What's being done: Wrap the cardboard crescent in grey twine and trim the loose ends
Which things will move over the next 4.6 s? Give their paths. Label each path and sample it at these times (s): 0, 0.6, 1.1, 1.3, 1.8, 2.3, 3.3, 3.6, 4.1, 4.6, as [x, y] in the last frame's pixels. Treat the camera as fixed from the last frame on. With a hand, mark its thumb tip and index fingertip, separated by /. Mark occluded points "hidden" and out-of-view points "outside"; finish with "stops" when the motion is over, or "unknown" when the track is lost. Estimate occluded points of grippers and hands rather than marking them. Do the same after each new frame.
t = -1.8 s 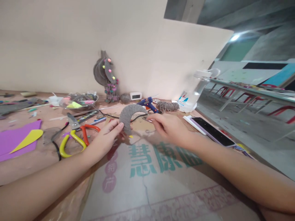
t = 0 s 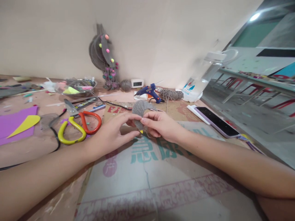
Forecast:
twine-wrapped cardboard crescent: [141, 110] [140, 110] [136, 109] [136, 109] [137, 111] [136, 117] [131, 116] [130, 116] [129, 114] [130, 118]
small pink thread snips: [157, 110] [157, 110] [157, 110] [157, 110] [157, 110] [157, 110] [157, 110] [155, 107] [167, 89] [154, 100]
left hand: [139, 133]/[142, 120] [138, 132]/[139, 123] [137, 130]/[137, 122] [137, 130]/[136, 122] [138, 132]/[138, 122] [130, 117]/[137, 114] [127, 117]/[132, 116] [128, 118]/[132, 114] [127, 118]/[128, 112] [115, 120]/[126, 120]
right hand: [141, 120]/[144, 125] [139, 121]/[144, 128] [142, 128]/[140, 129] [141, 127]/[143, 129] [141, 129]/[143, 131] [141, 127]/[143, 129] [177, 90]/[174, 89] [156, 110]/[154, 107] [171, 92]/[163, 90] [158, 105]/[154, 104]

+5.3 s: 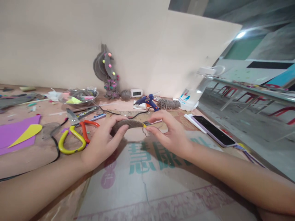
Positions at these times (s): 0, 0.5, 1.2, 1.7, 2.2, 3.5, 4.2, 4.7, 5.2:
twine-wrapped cardboard crescent: [126, 123] [127, 126] [128, 128] [128, 129] [126, 122] [129, 125] stops
small pink thread snips: [154, 122] [152, 124] hidden hidden [150, 123] [157, 106] [146, 126] stops
loose grey twine strand: [144, 132] [144, 132] [142, 136] [142, 138] [147, 132] stops
left hand: [126, 127]/[128, 121] [128, 128]/[130, 124] [129, 131]/[132, 127] [130, 131]/[133, 127] [125, 125]/[126, 120] [122, 124]/[126, 121] stops
right hand: [148, 127]/[149, 124] [147, 125]/[146, 127] [146, 131]/[144, 133] [145, 132]/[146, 129] [153, 117]/[156, 123] [163, 107]/[157, 104] [148, 128]/[145, 123] [147, 129]/[144, 127] [147, 128]/[143, 128]

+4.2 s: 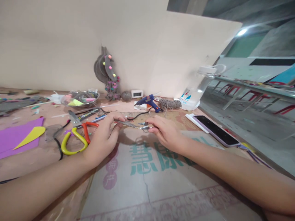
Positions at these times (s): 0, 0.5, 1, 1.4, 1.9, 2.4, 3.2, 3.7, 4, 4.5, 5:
twine-wrapped cardboard crescent: [128, 124] [129, 125] [129, 126] [128, 125] [130, 129] [134, 121] [120, 123] [115, 116] [114, 114] [113, 113] [113, 111]
small pink thread snips: [147, 126] [147, 128] [146, 128] [148, 121] [152, 114] [158, 114] stops
loose grey twine strand: [148, 133] [148, 133] [148, 133] [148, 133] [148, 133] hidden hidden [131, 137] [127, 142] [133, 132] [133, 132]
left hand: [119, 123]/[124, 122] [120, 124]/[125, 122] [121, 124]/[126, 123] [121, 125]/[126, 123] [121, 127]/[129, 128] [125, 129]/[133, 128] [128, 125]/[125, 140] [123, 117]/[120, 131] [123, 116]/[117, 129] [122, 116]/[121, 124] [120, 115]/[122, 116]
right hand: [149, 128]/[145, 124] [148, 129]/[145, 128] [148, 129]/[144, 128] [151, 123]/[146, 121] [155, 115]/[151, 112] [135, 128]/[138, 131] [133, 131]/[133, 132] [137, 139]/[135, 140] [135, 151]/[138, 145] [159, 106]/[157, 102] [147, 102]/[149, 102]

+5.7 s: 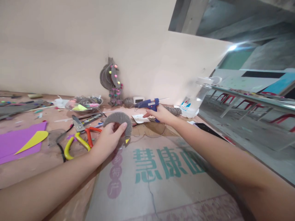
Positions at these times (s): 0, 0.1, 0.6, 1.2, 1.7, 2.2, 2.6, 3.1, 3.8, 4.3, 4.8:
blue hot glue gun: [149, 104] [145, 109] [157, 99] [164, 113] [176, 87] [155, 124] [159, 121] [153, 144] [160, 133] [157, 138] [156, 140]
left hand: [128, 122]/[128, 126] [129, 122]/[128, 126] [128, 123]/[125, 129] [128, 123]/[123, 135] [128, 125]/[125, 135] [125, 122]/[124, 131] [125, 123]/[125, 130] [121, 119]/[121, 127] [125, 121]/[124, 131] [126, 122]/[124, 133] [125, 123]/[123, 134]
right hand: [146, 111]/[146, 114] [144, 113]/[144, 115] [152, 105]/[150, 105] [158, 118]/[156, 123] [169, 94]/[166, 96] [160, 132]/[148, 134] [164, 131]/[158, 135] [165, 152]/[161, 159] [155, 139]/[154, 140] [151, 145]/[153, 147] [149, 148]/[154, 147]

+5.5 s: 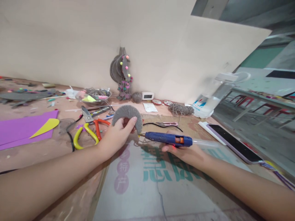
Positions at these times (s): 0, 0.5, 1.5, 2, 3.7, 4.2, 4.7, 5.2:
blue hot glue gun: [168, 139] [168, 139] [167, 139] [168, 139] [178, 84] [163, 103] stops
loose grey twine strand: [140, 144] [140, 144] [140, 144] [140, 144] [140, 144] [140, 144] [140, 144] [146, 136]
right hand: [160, 146]/[166, 146] [160, 146]/[166, 145] [160, 146]/[162, 145] [160, 144]/[165, 144] [174, 86]/[171, 90] [161, 106]/[163, 108] [156, 142]/[153, 125] [162, 132]/[158, 130]

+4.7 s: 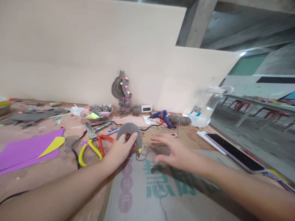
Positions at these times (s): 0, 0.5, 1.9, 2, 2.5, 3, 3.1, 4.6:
loose grey twine strand: [144, 154] [148, 149] [150, 147] [154, 145] [158, 138] [143, 148] [143, 149] [156, 136]
right hand: [156, 155]/[153, 138] [162, 145]/[157, 143] [159, 141]/[159, 144] [165, 138]/[165, 142] [177, 124]/[173, 125] [146, 150]/[145, 149] [147, 149]/[147, 154] [171, 123]/[171, 122]

